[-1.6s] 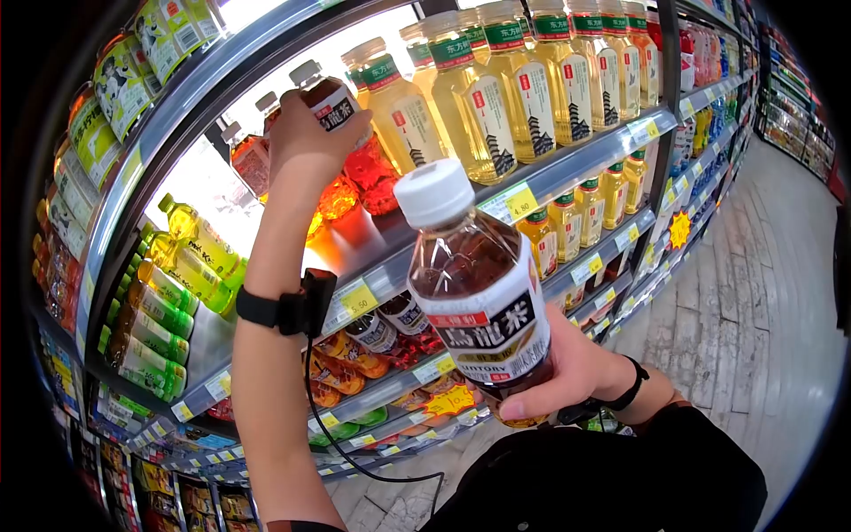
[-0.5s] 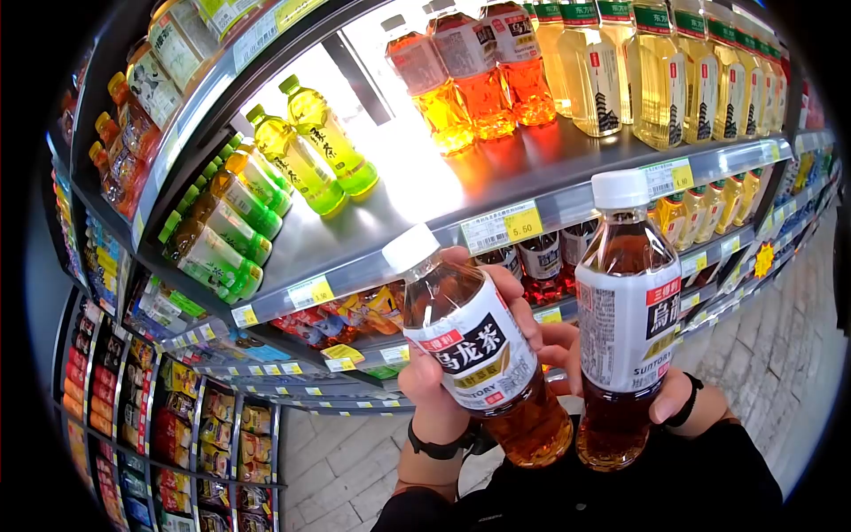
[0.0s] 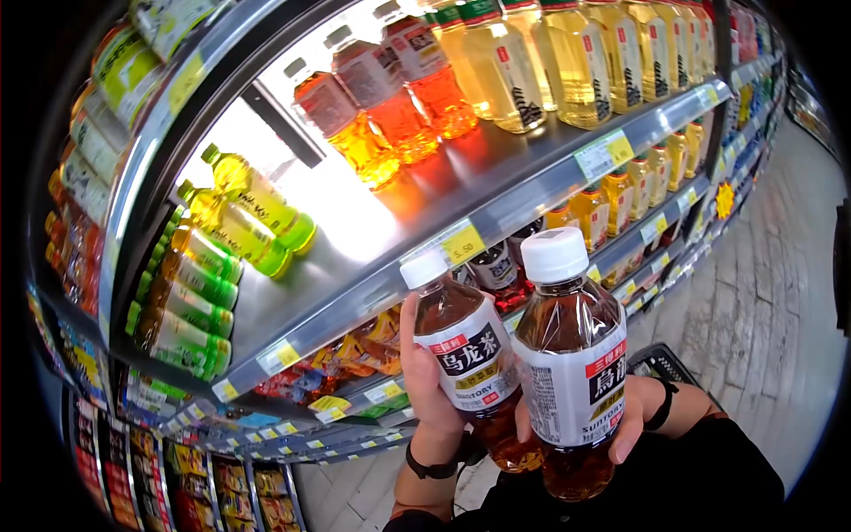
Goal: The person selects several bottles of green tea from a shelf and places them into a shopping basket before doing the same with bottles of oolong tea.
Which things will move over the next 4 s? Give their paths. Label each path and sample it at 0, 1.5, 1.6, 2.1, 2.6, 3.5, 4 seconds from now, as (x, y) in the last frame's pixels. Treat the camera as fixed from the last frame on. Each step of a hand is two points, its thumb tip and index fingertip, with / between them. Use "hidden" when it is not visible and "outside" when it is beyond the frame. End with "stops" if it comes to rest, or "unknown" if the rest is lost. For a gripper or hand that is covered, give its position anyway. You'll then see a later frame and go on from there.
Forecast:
oolong tea bottle with white cap: (572, 372) (677, 414) (671, 407) (681, 389) hidden hidden hidden
oolong tea bottle with white cap: (472, 362) (649, 407) (651, 399) (666, 391) hidden hidden hidden
oolong tea bottle with white cap: (340, 124) (340, 124) (340, 124) (340, 124) (340, 124) (339, 119) (321, 192)
left hand: (406, 345)/(420, 287) (645, 421)/(638, 404) (645, 414)/(640, 395) (638, 407)/(638, 399) (589, 355)/(591, 338) (356, 113)/(323, 115) (393, 212)/(296, 152)
right hand: (616, 460)/(516, 415) (666, 419)/(661, 426) (662, 413)/(659, 418) (673, 419)/(670, 423) (638, 343)/(633, 342) (574, 308)/(505, 240) (599, 296)/(549, 214)

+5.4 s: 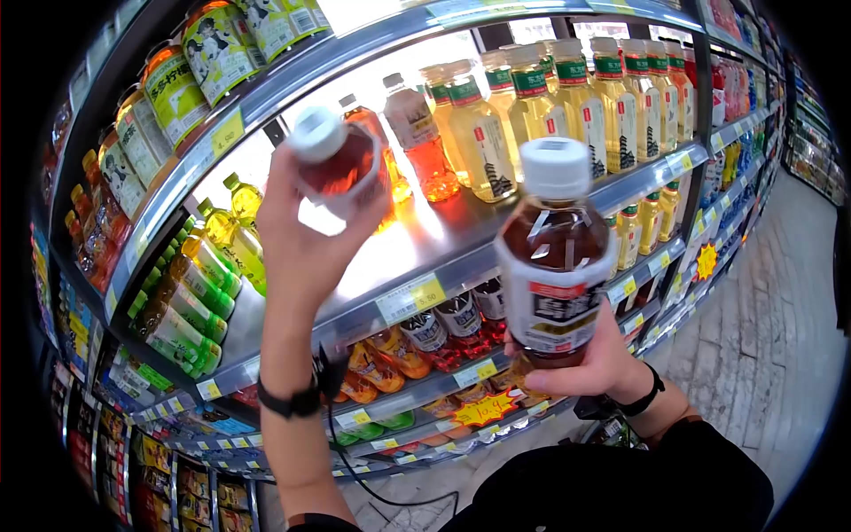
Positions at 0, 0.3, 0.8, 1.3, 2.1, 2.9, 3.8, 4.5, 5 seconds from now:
oolong tea bottle with white cap: (556, 273) (538, 303) (486, 367) (612, 395) (744, 422) (650, 487) (661, 459) hidden hidden
oolong tea bottle with white cap: (340, 170) (379, 362) (417, 382) (525, 379) (700, 389) (613, 470) hidden hidden hidden
left hand: (380, 200)/(318, 135) (361, 408)/(333, 308) (387, 402)/(369, 328) (549, 403)/(540, 332) (726, 396)/(721, 409) (628, 472)/(622, 470) (572, 456)/(572, 449) (468, 433)/(472, 428) (383, 396)/(377, 366)
right hand: (530, 385)/(518, 302) (522, 416)/(491, 338) (459, 456)/(456, 377) (568, 465)/(600, 396) (739, 433)/(730, 426) (638, 488)/(632, 491) (643, 514)/(641, 517) (596, 379)/(588, 382) (468, 390)/(463, 387)

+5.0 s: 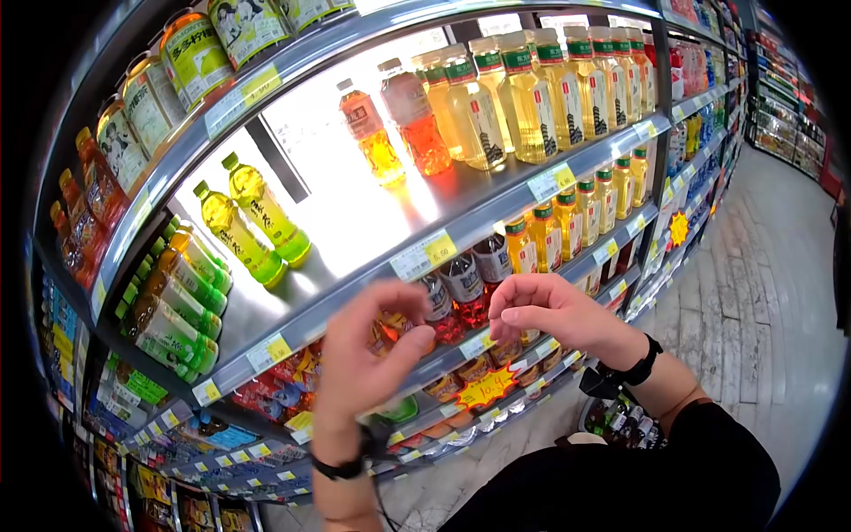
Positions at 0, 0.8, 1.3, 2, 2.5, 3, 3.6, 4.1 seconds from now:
oolong tea bottle with white cap: (415, 117) (411, 112) (516, 224) (586, 236) (572, 238) (557, 273) (551, 256) (544, 273)
oolong tea bottle with white cap: (370, 132) (370, 132) (370, 132) (371, 130) (373, 138) (381, 145) stops
oolong tea bottle with white cap: hidden hidden (415, 104) (415, 104) (415, 104) (404, 115) (409, 119) (417, 126)
left hand: (428, 329)/(419, 298) (427, 118)/(392, 103) (560, 262)/(521, 163) (377, 116)/(359, 110) (379, 112)/(342, 103) (401, 61)/(378, 62) (395, 69)/(387, 64) (397, 67)/(394, 60)
right hand: (505, 317)/(498, 318) (542, 232)/(526, 225) (548, 270)/(509, 177) (592, 277)/(558, 196) (586, 283)/(546, 215) (583, 301)/(546, 241) (581, 294)/(547, 236) (572, 307)/(540, 249)

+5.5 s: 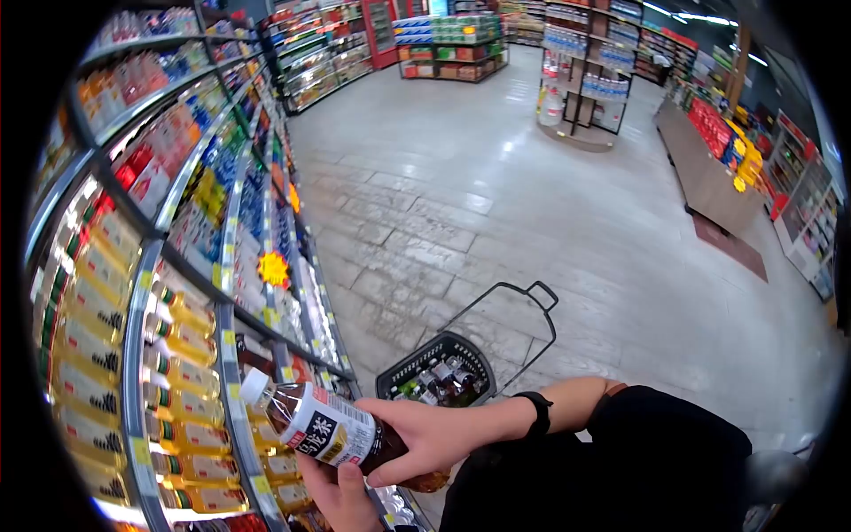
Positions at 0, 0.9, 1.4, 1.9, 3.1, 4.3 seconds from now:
oolong tea bottle with white cap: (339, 432) (427, 355) (457, 386) (447, 355) hidden hidden
left hand: (346, 460)/(306, 422) (425, 342)/(432, 344) (457, 385)/(462, 387) (450, 385)/(440, 387) unknown
right hand: (375, 482)/(345, 436) (432, 359)/(432, 353) (454, 383)/(459, 389) (474, 383)/(483, 376) (210, 503)/(216, 509) outside

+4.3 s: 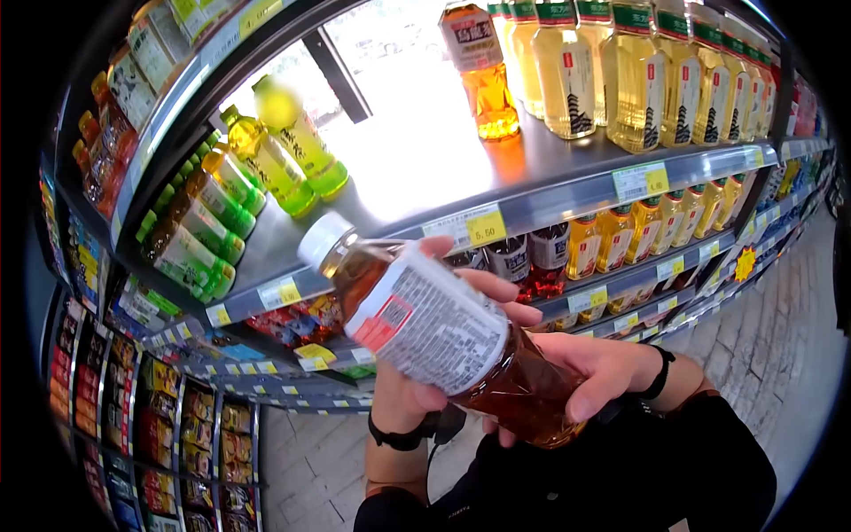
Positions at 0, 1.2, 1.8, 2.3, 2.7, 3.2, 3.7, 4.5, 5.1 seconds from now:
oolong tea bottle with white cap: (445, 335) (504, 301) (512, 307) (499, 282) (465, 284) (520, 167) (381, 98) (418, 82) (418, 83)
left hand: (433, 433)/(445, 238) (521, 350)/(506, 243) (537, 367)/(503, 247) (512, 344)/(499, 226) (383, 377)/(496, 200) (565, 313)/(525, 224) (417, 147)/(389, 107) (448, 117)/(433, 96) (447, 132)/(428, 116)
right hand: (569, 411)/(480, 369) (567, 440)/(510, 349) (576, 443)/(508, 359) (536, 416)/(530, 309) (554, 445)/(488, 355) (535, 332)/(519, 228) (602, 374)/(559, 230) (578, 207)/(562, 125) (459, 102)/(502, 75)

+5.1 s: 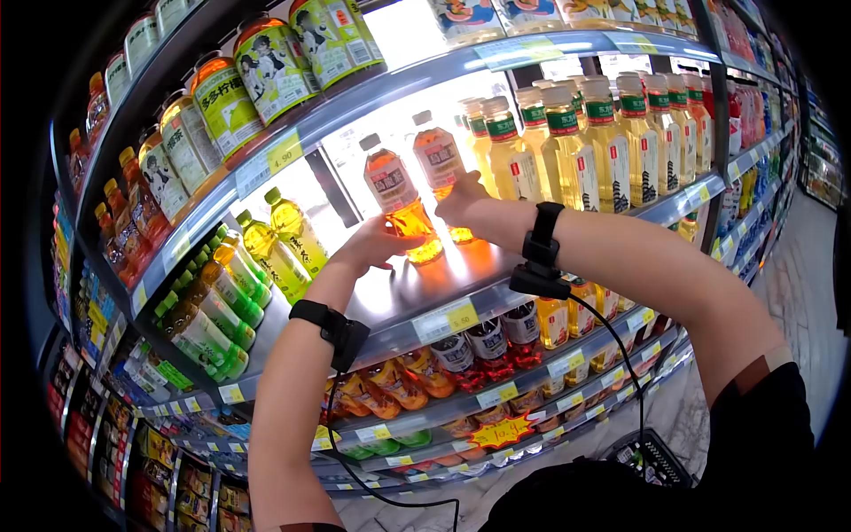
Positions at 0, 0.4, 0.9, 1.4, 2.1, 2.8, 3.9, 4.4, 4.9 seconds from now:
left hand: (426, 241)/(410, 227) (426, 246)/(416, 233) (429, 247)/(421, 236) (343, 373)/(318, 347) (435, 504)/(438, 505) outside outside outside unknown
right hand: (434, 210)/(468, 181) (437, 222)/(466, 192) (437, 221)/(465, 191) (599, 294)/(594, 272) (649, 379)/(646, 383) outside (764, 489)/(763, 481) (720, 527)/(724, 521) outside

